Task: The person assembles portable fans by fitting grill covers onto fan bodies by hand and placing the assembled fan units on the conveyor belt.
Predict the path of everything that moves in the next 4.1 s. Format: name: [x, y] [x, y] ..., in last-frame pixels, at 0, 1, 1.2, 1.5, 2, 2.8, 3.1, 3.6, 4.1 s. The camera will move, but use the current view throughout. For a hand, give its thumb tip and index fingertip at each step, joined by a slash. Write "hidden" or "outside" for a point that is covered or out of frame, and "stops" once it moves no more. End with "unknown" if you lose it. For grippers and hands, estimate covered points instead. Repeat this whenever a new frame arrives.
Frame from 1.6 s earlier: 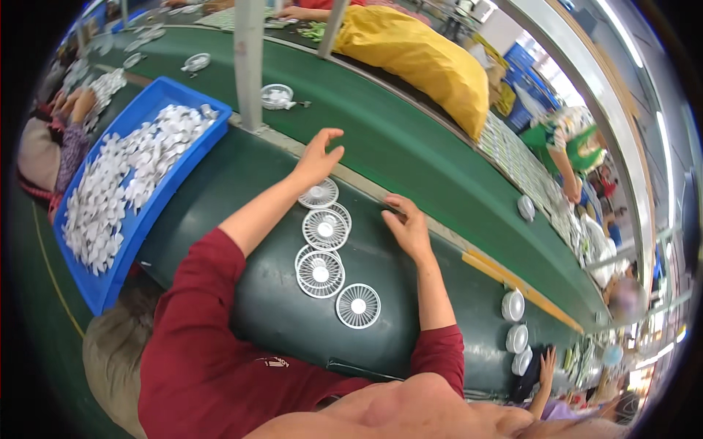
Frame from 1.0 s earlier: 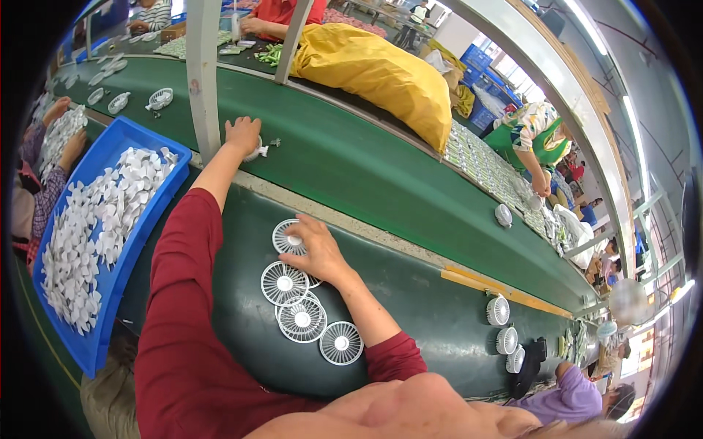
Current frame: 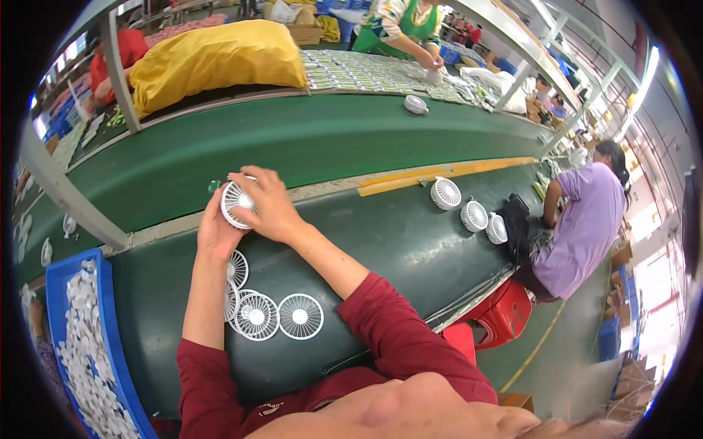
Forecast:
white round grill cover: [242, 204] [269, 179] [336, 122] [369, 114] stops
white round grill cover: [257, 317] [257, 317] [257, 317] [257, 317] [257, 317] [251, 281] [253, 257] [252, 267] [252, 267]
white round grill cover: [300, 316] [300, 316] [300, 316] [300, 316] [300, 316] [279, 268] [281, 251] [275, 251] [295, 221]
white fan body with blades: [238, 205] [266, 178] [335, 123] [371, 116] stops
left hand: [216, 191]/[233, 181] [235, 204]/[224, 187] [255, 204]/[248, 186] [248, 212]/[244, 197] [202, 205]/[202, 194] [201, 234]/[203, 229] [199, 231]/[201, 227] [193, 234]/[195, 230] [191, 234]/[194, 231]
right hand: [237, 214]/[237, 174] [269, 169]/[272, 163] [369, 115]/[389, 116] [354, 160]/[353, 155] [264, 277]/[243, 248] [281, 290]/[257, 261] [278, 269]/[261, 234] [273, 270]/[257, 240] [287, 231]/[288, 209]

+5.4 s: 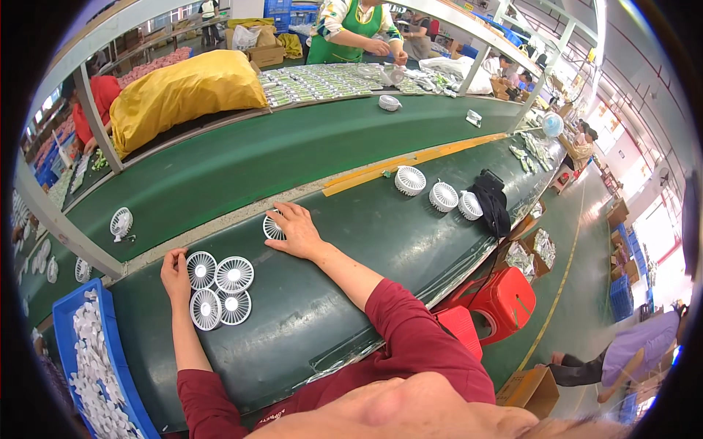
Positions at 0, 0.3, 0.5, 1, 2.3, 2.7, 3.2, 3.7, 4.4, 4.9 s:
white round grill cover: [278, 226] [278, 225] [278, 226] [278, 226] [271, 228] [238, 224] [227, 222] [232, 224] [243, 223] [323, 110]
white fan body with blades: [121, 223] [121, 223] [121, 223] [121, 223] [144, 217] [192, 218] [218, 219] [226, 221] [238, 222] [323, 111]
left hand: [180, 255]/[183, 253] [180, 255]/[183, 252] [180, 255]/[183, 252] [181, 254]/[185, 251] [154, 204]/[155, 194] [196, 205]/[202, 204] [209, 215]/[218, 206] [204, 217]/[216, 208] [225, 217]/[228, 214] [230, 221]/[224, 212]
right hand: [270, 242]/[270, 213] [271, 241]/[270, 212] [271, 241]/[270, 212] [272, 241]/[272, 211] [277, 241]/[274, 212] [246, 235]/[241, 200] [226, 249]/[222, 208] [225, 249]/[220, 207] [248, 235]/[245, 201] [309, 162]/[310, 156]

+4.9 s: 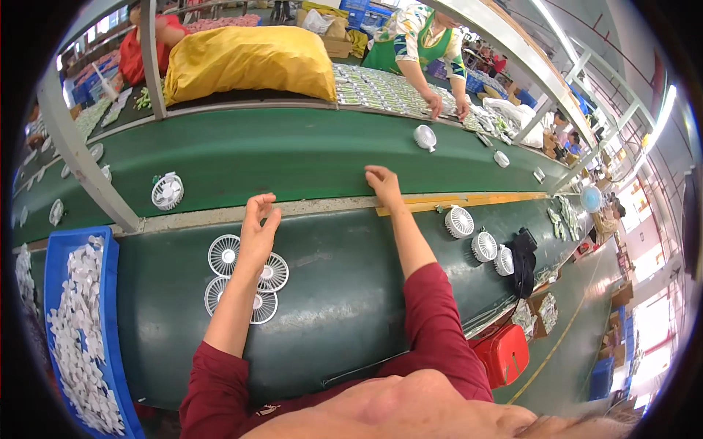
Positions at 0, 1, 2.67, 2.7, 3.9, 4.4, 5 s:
white round grill cover: [228, 256] [227, 260] [277, 200] [287, 191] [415, 141] stops
white round grill cover: [267, 272] [267, 272] [267, 272] [267, 272] [272, 277] [259, 227] [224, 229]
white fan body with blades: [167, 192] [176, 210] [268, 200] [281, 192] [415, 142] stops
white fan body with blades: [103, 176] [103, 176] [103, 176] [103, 176] [154, 167] [197, 189] [207, 242]
left hand: [275, 212]/[270, 200] [191, 186]/[186, 186] [246, 206]/[242, 198] [247, 211]/[242, 203] [171, 177]/[159, 171] [199, 176]/[193, 174] [230, 184]/[249, 180]
right hand: [365, 172]/[367, 166] [240, 251]/[231, 226] [280, 194]/[285, 171] [289, 183]/[297, 164] [295, 281]/[274, 262] [279, 224]/[279, 214] [253, 216]/[248, 181]

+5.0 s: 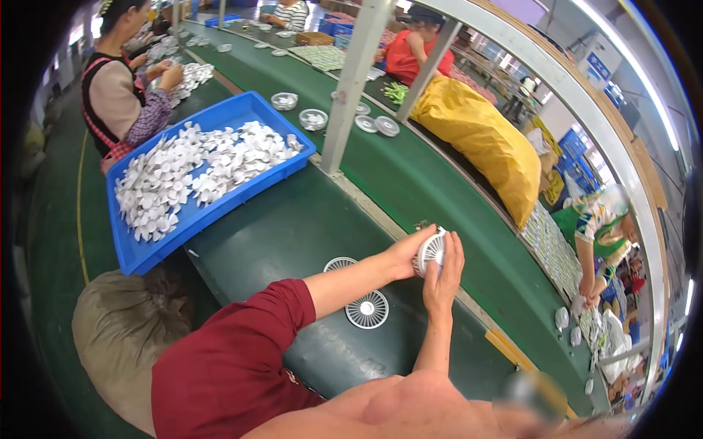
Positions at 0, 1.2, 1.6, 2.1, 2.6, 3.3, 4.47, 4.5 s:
white round grill cover: [344, 277] [344, 277] [344, 277] [344, 277] [345, 281] [408, 259] [444, 264] [445, 264]
white round grill cover: [433, 255] [468, 266] [553, 282] stops
white fan body with blades: [427, 252] [466, 265] [552, 283] stops
white fan body with blades: [313, 120] [313, 120] [313, 120] [313, 120] [357, 144] [396, 186] [455, 263] [455, 264]
left hand: [432, 225]/[446, 235] [417, 239]/[419, 227] [420, 252]/[425, 246] [418, 235]/[421, 227] [365, 160]/[372, 147] [393, 178]/[389, 172] [428, 230]/[437, 239] [428, 232]/[435, 239]
right hand: [432, 260]/[449, 236] [463, 262]/[456, 270] [509, 294]/[508, 293] [391, 295]/[397, 268] [345, 309]/[359, 296] [425, 265]/[415, 271] [420, 271]/[451, 246] [421, 270]/[449, 246]

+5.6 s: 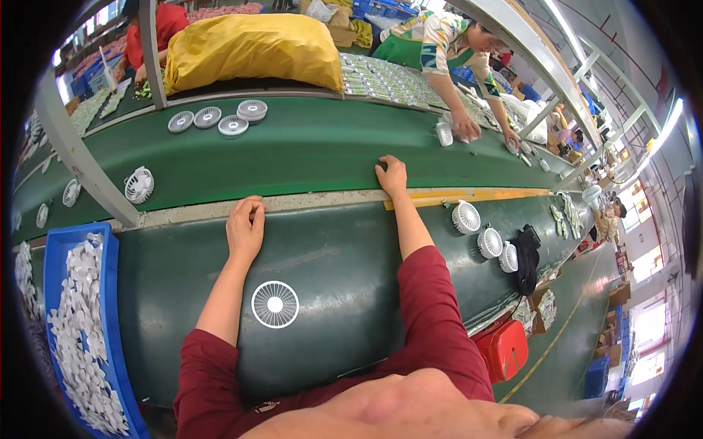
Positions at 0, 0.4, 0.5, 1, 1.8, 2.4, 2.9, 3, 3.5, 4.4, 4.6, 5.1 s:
white fan body with blades: [138, 185] [138, 185] [138, 185] [138, 185] [179, 164] [165, 178] [143, 200] [144, 203] [158, 203] [186, 251] [200, 261] [190, 257]
white round grill cover: [180, 122] [180, 122] [180, 122] [180, 122] [180, 122] [180, 122] [229, 117] [230, 119] [261, 206] [231, 226] [230, 230] [198, 251]
white round grill cover: [207, 117] [207, 117] [207, 117] [207, 117] [207, 117] [207, 117] [237, 115] [238, 118] [284, 199] [297, 246] stops
white round grill cover: [233, 125] [233, 125] [233, 125] [233, 125] [266, 110] [252, 263] [280, 299] stops
white round grill cover: [252, 109] [252, 109] [252, 109] [252, 109] [280, 102] [228, 231] [245, 271] stops
left hand: [262, 207]/[260, 208] [266, 207]/[265, 208] [263, 208]/[263, 208] [263, 208]/[262, 208] [168, 190]/[158, 173] [179, 189]/[177, 184] [182, 185]/[180, 181] [184, 184]/[182, 180] [186, 179]/[182, 179] [210, 189]/[218, 185] [222, 193]/[244, 189] [226, 206]/[242, 197]
right hand: [379, 165]/[384, 158] [382, 168]/[387, 160] [383, 167]/[387, 160] [338, 159]/[346, 140] [284, 121]/[280, 106] [270, 236]/[238, 215] [247, 125]/[252, 106] [254, 122]/[256, 109] [307, 191]/[294, 185] [277, 190]/[270, 192] [272, 199]/[270, 191] [239, 254]/[239, 193]

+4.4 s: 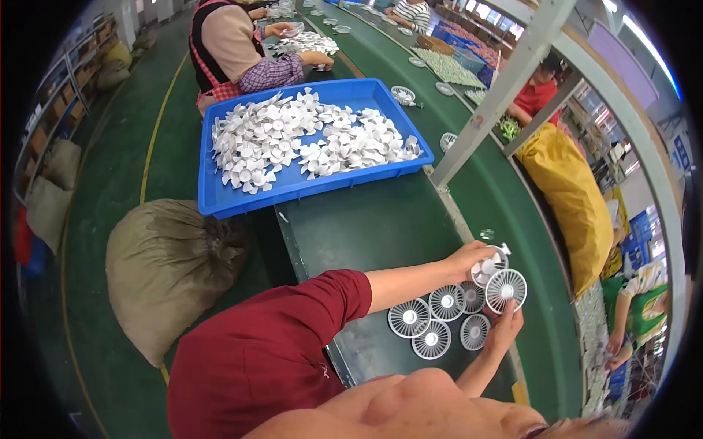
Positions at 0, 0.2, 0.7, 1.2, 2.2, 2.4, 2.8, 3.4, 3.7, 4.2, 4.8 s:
white fan body with blades: [489, 267] [495, 289] [498, 294] [504, 287] outside stops
white round grill cover: [506, 291] [502, 294] [502, 297] [510, 293] outside stops
white round grill cover: [475, 331] [475, 331] [475, 331] [475, 331] [475, 331] [475, 331] [471, 337] [474, 332] [500, 339] [490, 346] [495, 345]
left hand: [495, 248]/[496, 252] [501, 263]/[507, 277] [497, 272]/[503, 279] [493, 295]/[500, 270] [463, 328]/[472, 326] [465, 332]/[472, 331] [469, 288]/[476, 284] [468, 298]/[476, 296] [471, 301]/[479, 300] [473, 282]/[481, 279] [481, 236]/[487, 225]
right hand: [512, 302]/[506, 296] [505, 301]/[508, 296] [482, 302]/[513, 280] [495, 298]/[506, 283] outside [510, 398]/[520, 395] [436, 323]/[465, 308] [464, 336]/[487, 318] [517, 341]/[520, 325] [497, 340]/[510, 334] [484, 340]/[512, 334]

